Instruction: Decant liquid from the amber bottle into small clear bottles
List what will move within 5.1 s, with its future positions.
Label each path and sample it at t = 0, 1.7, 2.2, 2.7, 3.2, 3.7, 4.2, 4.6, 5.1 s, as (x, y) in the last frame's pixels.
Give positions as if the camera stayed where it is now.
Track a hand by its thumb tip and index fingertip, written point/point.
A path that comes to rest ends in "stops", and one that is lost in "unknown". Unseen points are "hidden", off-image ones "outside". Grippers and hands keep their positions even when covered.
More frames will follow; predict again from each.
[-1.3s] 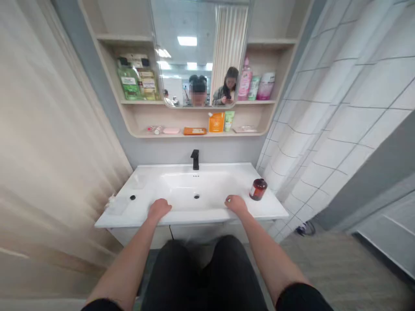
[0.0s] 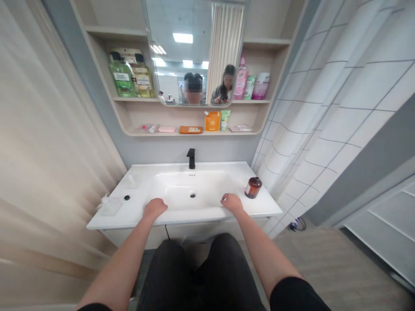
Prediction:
small clear bottle: (112, 206) (112, 206) (110, 206) (110, 205) (170, 200) (195, 201) stops
white pump cap: (104, 200) (104, 200) (103, 204) (103, 205) (164, 203) (191, 199) stops
left hand: (164, 206)/(163, 208) (120, 198)/(113, 196) (116, 207)/(95, 202) (115, 207)/(96, 205) (172, 203)/(169, 195) (194, 197)/(196, 194) (195, 199)/(191, 197) (193, 199)/(189, 190) (193, 200)/(192, 193)
right hand: (224, 201)/(223, 201) (211, 202)/(208, 200) (241, 193)/(245, 194) (245, 189)/(263, 184) (210, 205)/(208, 195) (193, 209)/(194, 197) stops

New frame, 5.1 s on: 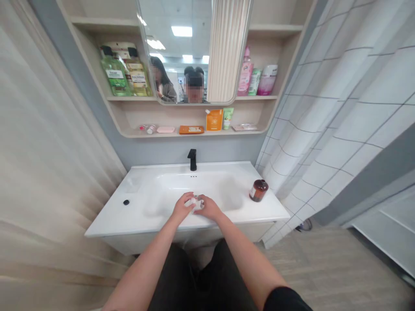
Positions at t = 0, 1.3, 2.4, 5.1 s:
small clear bottle: (198, 204) (198, 204) (198, 204) (217, 199)
white pump cap: (193, 201) (193, 201) (191, 200) (90, 231)
left hand: (195, 204)/(194, 196) (196, 204)/(192, 193) (195, 202)/(192, 200) (117, 207)/(109, 209)
right hand: (194, 214)/(196, 200) (194, 213)/(196, 200) (195, 213)/(196, 198) (213, 204)/(218, 194)

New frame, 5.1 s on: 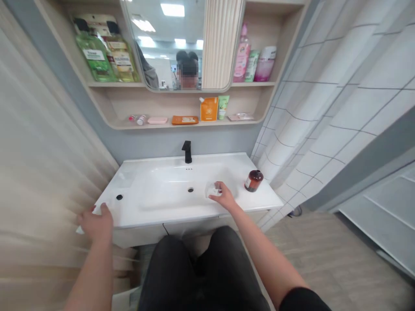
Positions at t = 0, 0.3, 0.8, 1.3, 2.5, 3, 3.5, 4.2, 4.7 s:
amber bottle: (254, 181) (254, 181) (256, 178) (247, 168) (178, 185) (181, 187) (184, 189) stops
small clear bottle: (213, 191) (223, 191) hidden hidden (200, 187) (200, 191) stops
white pump cap: (82, 228) (109, 203) stops
left hand: (109, 203)/(101, 205) (198, 185)/(194, 177) (265, 189)/(250, 169) (253, 174)/(244, 161) (183, 190)/(177, 180) (185, 193)/(179, 180) (185, 195)/(184, 182) stops
right hand: (209, 196)/(214, 185) (219, 196)/(224, 186) unknown

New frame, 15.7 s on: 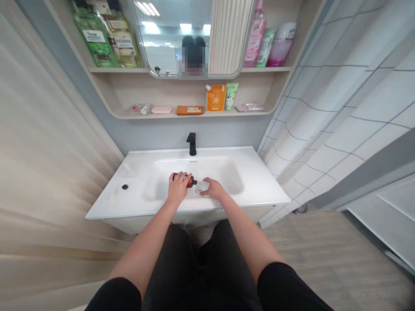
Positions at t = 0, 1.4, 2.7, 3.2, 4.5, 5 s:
amber bottle: (188, 181) (189, 182) (189, 180) (188, 180) (200, 183) (202, 184)
small clear bottle: (202, 187) (202, 186) (242, 174) (259, 181) stops
left hand: (186, 185)/(193, 174) (186, 185)/(192, 175) (191, 186)/(185, 174) (191, 186)/(185, 174) (199, 191)/(192, 174) unknown
right hand: (201, 194)/(202, 181) (201, 194)/(203, 181) (238, 178)/(245, 171) (254, 181)/(266, 178) (196, 193)/(200, 178) (196, 193)/(202, 179)

